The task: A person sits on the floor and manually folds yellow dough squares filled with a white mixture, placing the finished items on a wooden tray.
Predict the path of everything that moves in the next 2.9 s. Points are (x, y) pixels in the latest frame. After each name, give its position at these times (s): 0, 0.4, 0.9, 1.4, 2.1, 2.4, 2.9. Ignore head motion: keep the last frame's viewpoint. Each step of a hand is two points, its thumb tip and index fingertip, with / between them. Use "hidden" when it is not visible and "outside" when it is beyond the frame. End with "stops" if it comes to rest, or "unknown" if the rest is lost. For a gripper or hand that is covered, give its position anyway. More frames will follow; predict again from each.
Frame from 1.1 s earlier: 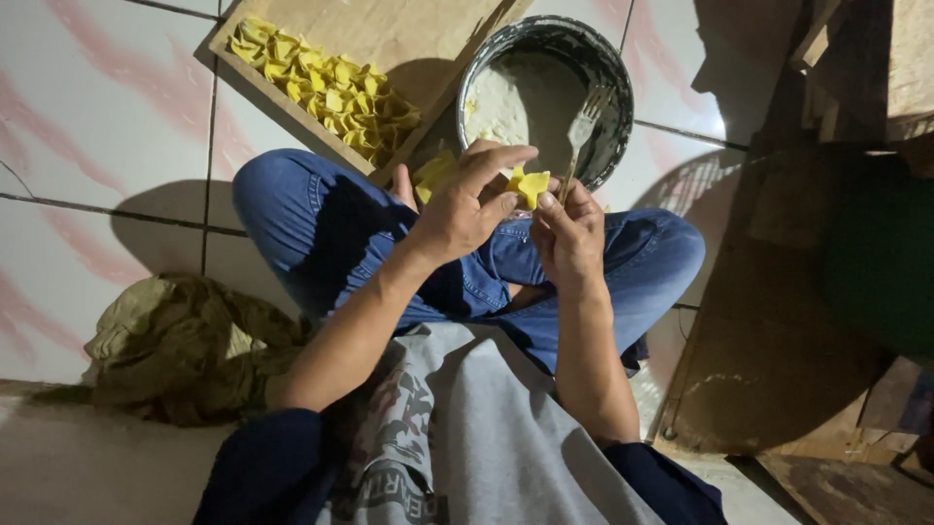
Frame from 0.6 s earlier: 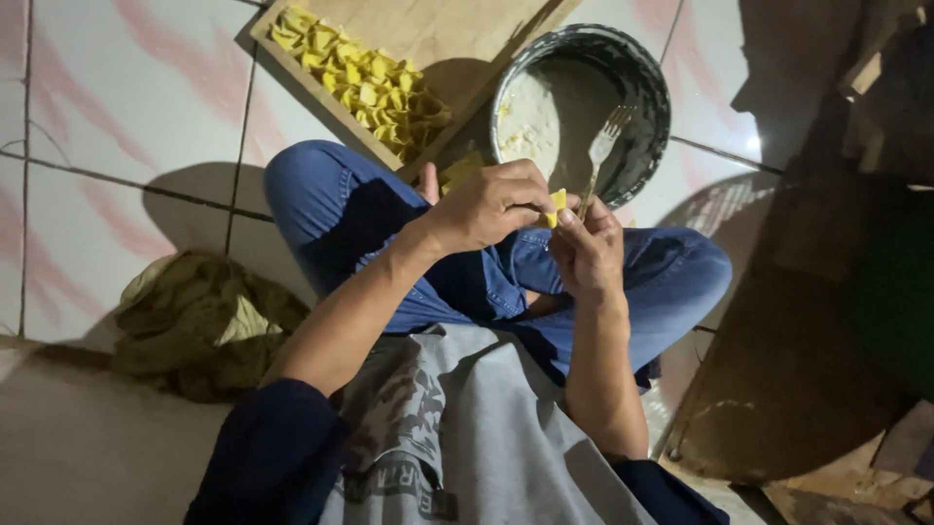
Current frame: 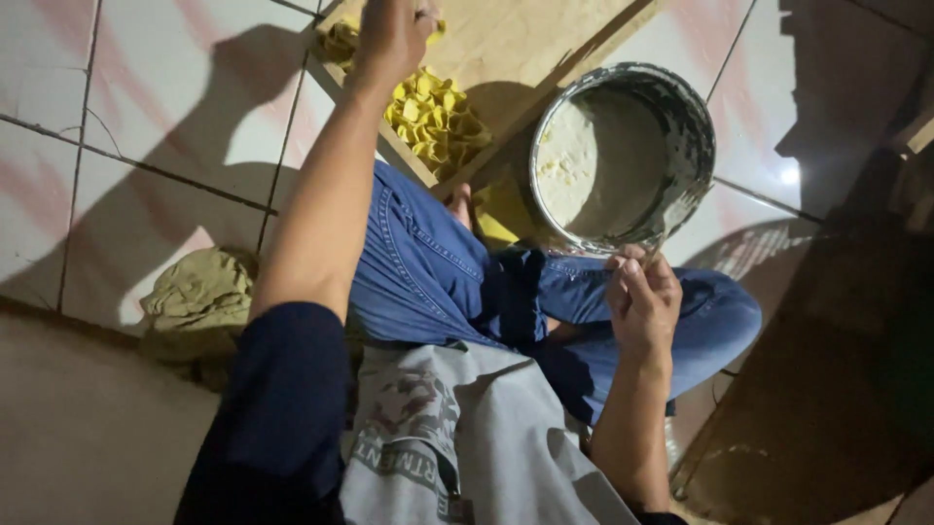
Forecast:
folded yellow dumpling: (436, 28) (451, 71) (445, 76) stops
metal fork: (661, 236) (657, 229) (673, 230) (671, 239) (609, 222) (589, 178) (566, 159)
flat yellow dough square: (501, 209) (501, 209) (501, 209) (501, 201) (501, 189) stops
left hand: (429, 11)/(422, 1) (436, 76)/(451, 73) (472, 128)/(478, 143) (522, 233)/(520, 233) (499, 171)/(496, 169) (495, 162)/(496, 167) (490, 161)/(500, 162)
right hand: (628, 260)/(620, 255) (621, 257)/(619, 246) (631, 264)/(628, 250) (629, 269)/(626, 261) (621, 251)/(611, 236) (607, 203)/(611, 211) (586, 180)/(585, 179)

